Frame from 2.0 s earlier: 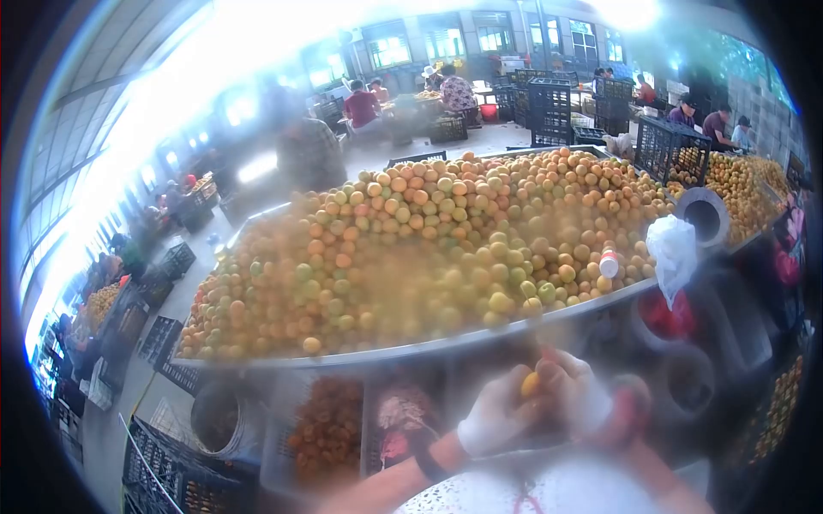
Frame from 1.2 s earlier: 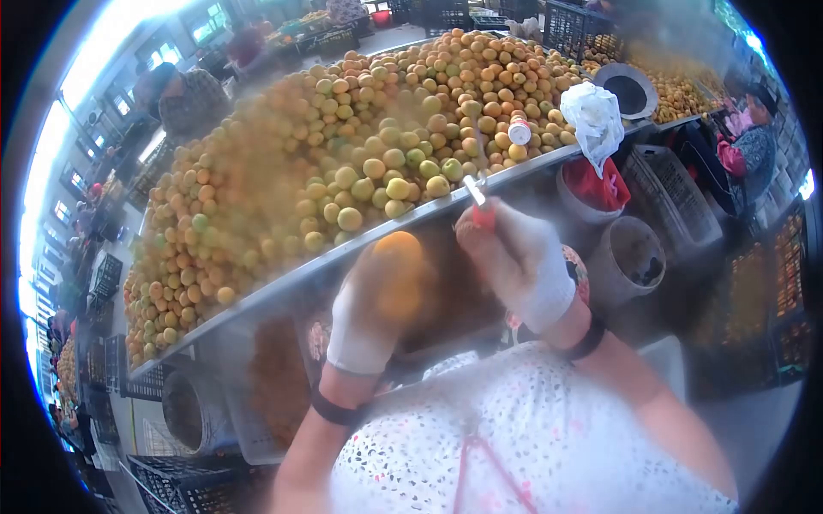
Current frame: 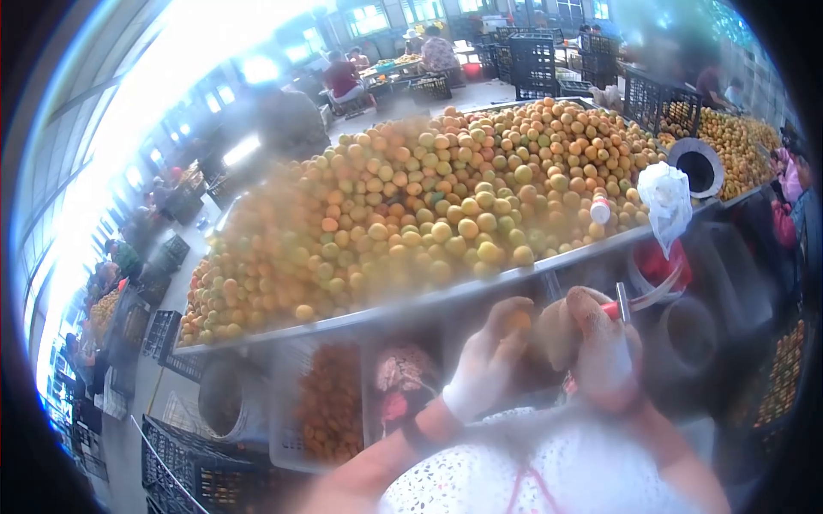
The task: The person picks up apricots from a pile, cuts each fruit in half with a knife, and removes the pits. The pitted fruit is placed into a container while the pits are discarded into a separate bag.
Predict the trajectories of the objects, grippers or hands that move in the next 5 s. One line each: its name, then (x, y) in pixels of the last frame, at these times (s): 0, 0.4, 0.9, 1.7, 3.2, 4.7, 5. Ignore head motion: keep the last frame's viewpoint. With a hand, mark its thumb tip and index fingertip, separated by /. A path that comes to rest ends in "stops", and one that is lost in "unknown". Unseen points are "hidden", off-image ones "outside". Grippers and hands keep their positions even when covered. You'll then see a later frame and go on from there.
red-handled knife with curved blade: (615, 308) (606, 311) (593, 312) (596, 312) (552, 324) (535, 292) (540, 290)
orange apricot: (519, 324) (525, 327) (513, 332) (526, 356) hidden hidden hidden
left hand: (516, 334)/(525, 302) (515, 343)/(525, 311) (496, 307)/(520, 303) (525, 341)/(532, 342) (281, 344)/(277, 340) (394, 227)/(389, 226) (396, 226)/(385, 224)
right hand: (573, 296)/(565, 329) (571, 294)/(567, 330) (576, 282)/(566, 310) (571, 288)/(559, 299) (526, 322)/(530, 315) (513, 292)/(513, 296) (518, 288)/(516, 293)

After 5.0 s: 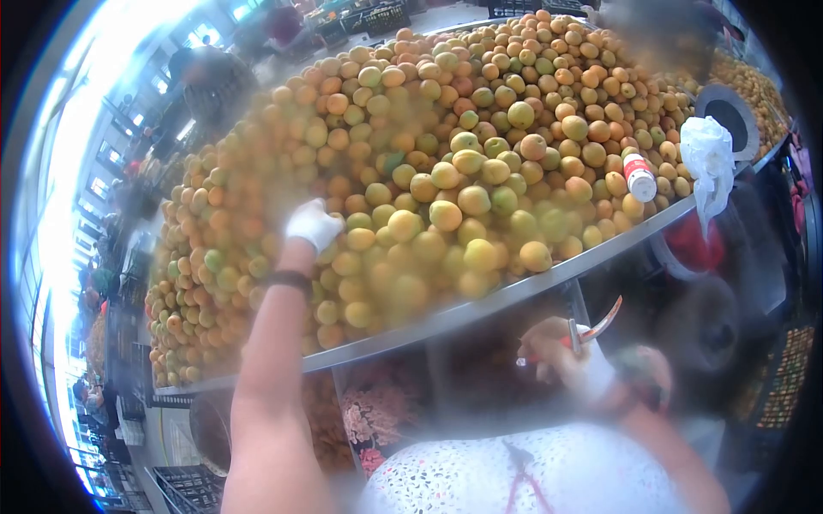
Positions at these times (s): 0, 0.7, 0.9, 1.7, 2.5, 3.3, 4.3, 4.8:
red-handled knife with curved blade: (568, 341) (555, 369) (559, 392) outside (511, 487) (505, 495) (523, 477) (537, 482)
yellow apricot: hidden (302, 304) (343, 362) outside (476, 491) outside (476, 488) (498, 489)
left hand: (338, 218)/(322, 215) (284, 305)/(300, 285) (328, 376)/(334, 322) outside/(516, 486) (482, 510)/(487, 482) outside/(456, 470) outside/(518, 457) outside/(540, 467)
right hand: (535, 341)/(529, 341) (535, 387)/(546, 371) (548, 416)/(547, 396) outside (495, 512)/(508, 494) outside/(505, 504) (509, 498)/(531, 470) (522, 501)/(535, 478)

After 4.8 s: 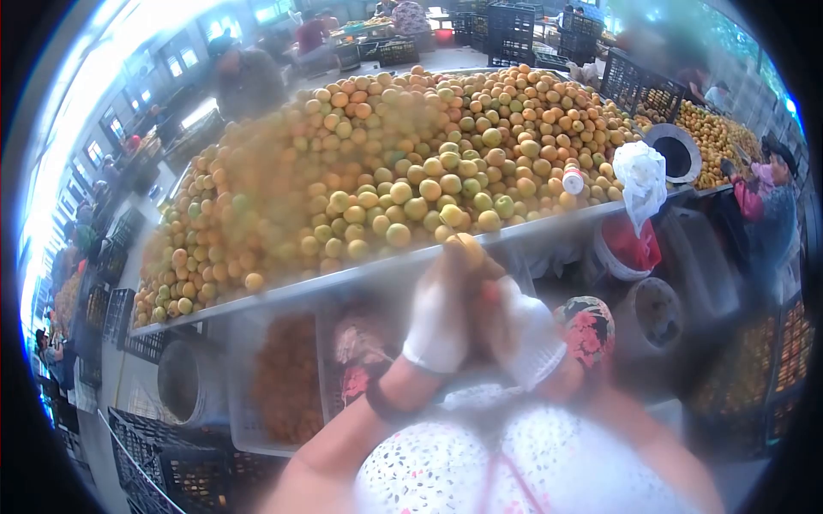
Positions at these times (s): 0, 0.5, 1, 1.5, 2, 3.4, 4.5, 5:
red-handled knife with curved blade: (489, 287) (481, 285) (471, 292) (513, 276) (523, 259) (491, 269) (533, 261) (523, 264)
yellow apricot: (463, 251) (457, 251) (457, 257) (488, 285) (511, 293) (461, 279) (500, 298) (496, 298)
left hand: (456, 248)/(487, 260) (449, 250)/(471, 260) (427, 247)/(460, 263) (482, 294)/(492, 263) (520, 308)/(510, 262) (461, 276)/(472, 261) (511, 323)/(502, 299) (500, 309)/(493, 310)
right hand: (481, 304)/(488, 290) (473, 301)/(482, 297) (467, 308)/(476, 301) (496, 291)/(507, 277) (515, 271)/(507, 281) (486, 291)/(499, 279) (516, 277)/(508, 279) (514, 279)/(505, 281)

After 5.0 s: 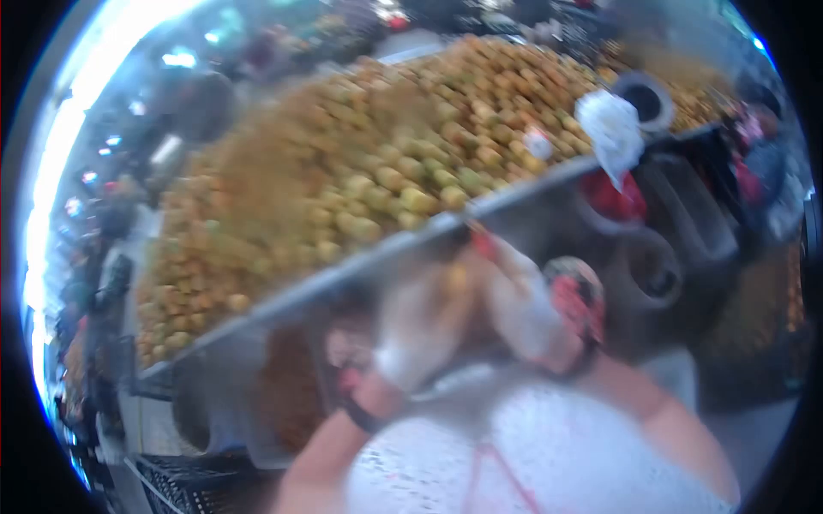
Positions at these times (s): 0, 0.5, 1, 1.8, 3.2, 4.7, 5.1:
red-handled knife with curved blade: (480, 238) (483, 257) (481, 252) (472, 220) (484, 216) (500, 291) (462, 254)
yellow-orange apricot: hidden hidden hidden hidden hidden (464, 289) (402, 279)
left hand: (462, 290)/(455, 292) (468, 290)/(480, 288) (226, 306)/(217, 309) (318, 187)/(318, 170) (413, 183)/(416, 160) (473, 326)/(473, 252) (415, 299)/(391, 267)
right hand: (472, 256)/(465, 259) (473, 271)/(472, 274) (471, 264)/(469, 268) (466, 228)/(467, 230) (478, 222)/(476, 224) (498, 317)/(497, 302) (461, 282)/(453, 290)

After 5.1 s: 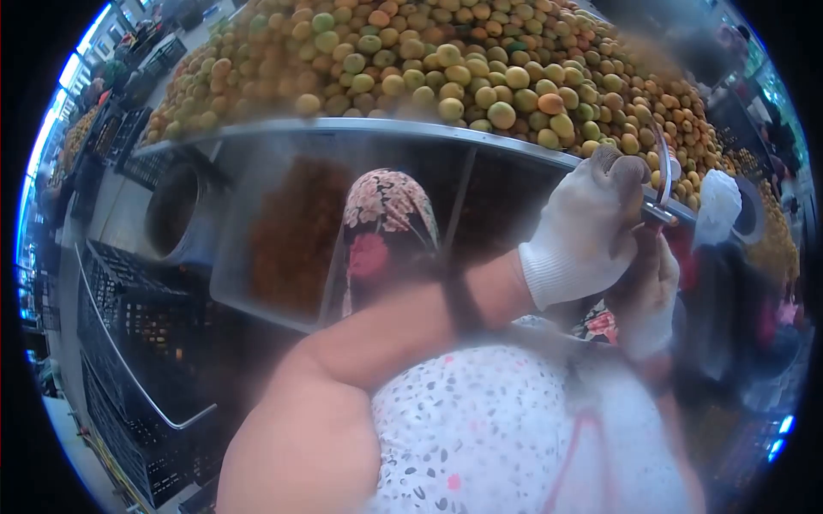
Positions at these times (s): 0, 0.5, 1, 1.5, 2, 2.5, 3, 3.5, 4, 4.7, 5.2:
red-handled knife with curved blade: (656, 216) (646, 231) (646, 243) (660, 247) (651, 240) (648, 251) (651, 243) hidden hidden (696, 244) (675, 222)
yellow-orange apricot: (630, 199) (577, 167) (659, 216) (661, 212) (656, 200) (676, 200) (655, 196) (678, 214) (651, 209) (678, 248) (663, 235)
left hand: (621, 225)/(634, 183) (570, 167)/(581, 138) (661, 233)/(664, 191) (669, 232)/(661, 187) (662, 218)/(657, 167) (690, 209)/(671, 159) (661, 180)/(653, 202) (687, 220)/(668, 205) (658, 199)/(647, 205) (680, 254)/(679, 237) (690, 223)/(695, 266)
right hand: (645, 238)/(617, 237) (643, 237)/(632, 230) (640, 263)/(641, 262) (652, 271)/(654, 270) (649, 264)/(649, 262) (641, 264)/(642, 261) (639, 253)/(645, 248) (643, 261)/(642, 257) (626, 257)/(627, 256) (695, 249)/(690, 238) (669, 231)/(674, 234)

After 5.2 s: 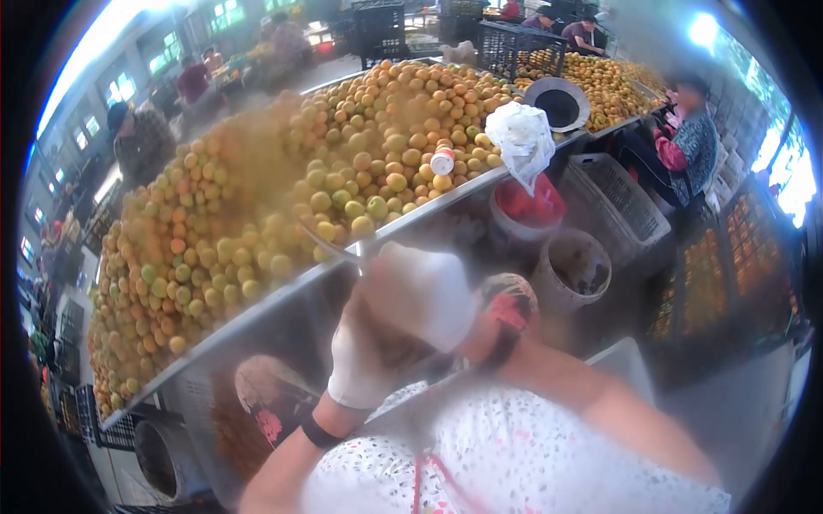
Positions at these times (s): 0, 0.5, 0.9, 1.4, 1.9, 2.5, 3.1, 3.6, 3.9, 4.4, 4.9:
red-handled knife with curved blade: (369, 266) (374, 254) (379, 244) (363, 254) (351, 280) (439, 255) (448, 258) (420, 255) (415, 258) (403, 261) (398, 253)
yellow-orange apricot: (368, 287) (352, 289) (357, 301) (353, 294) (352, 306) (349, 324) (348, 290) hidden hidden hidden hidden
left hand: (357, 268)/(397, 290) (332, 275)/(350, 298) (314, 279)/(353, 278) (372, 309)/(367, 282) (334, 280)/(362, 283) (338, 309)/(362, 282) (365, 300)/(356, 263) (372, 295)/(372, 275) (345, 299)/(336, 303) (207, 313)/(193, 295) (308, 231)/(303, 213)
right hand: (366, 281)/(384, 271) (352, 277)/(366, 271) (369, 256)/(369, 264) (362, 270)/(360, 278) (345, 310)/(353, 283) (412, 274)/(415, 273) (399, 251)/(390, 271) (394, 245)/(389, 265) (387, 252)/(386, 271) (386, 279)/(386, 277) (388, 263)/(389, 270)

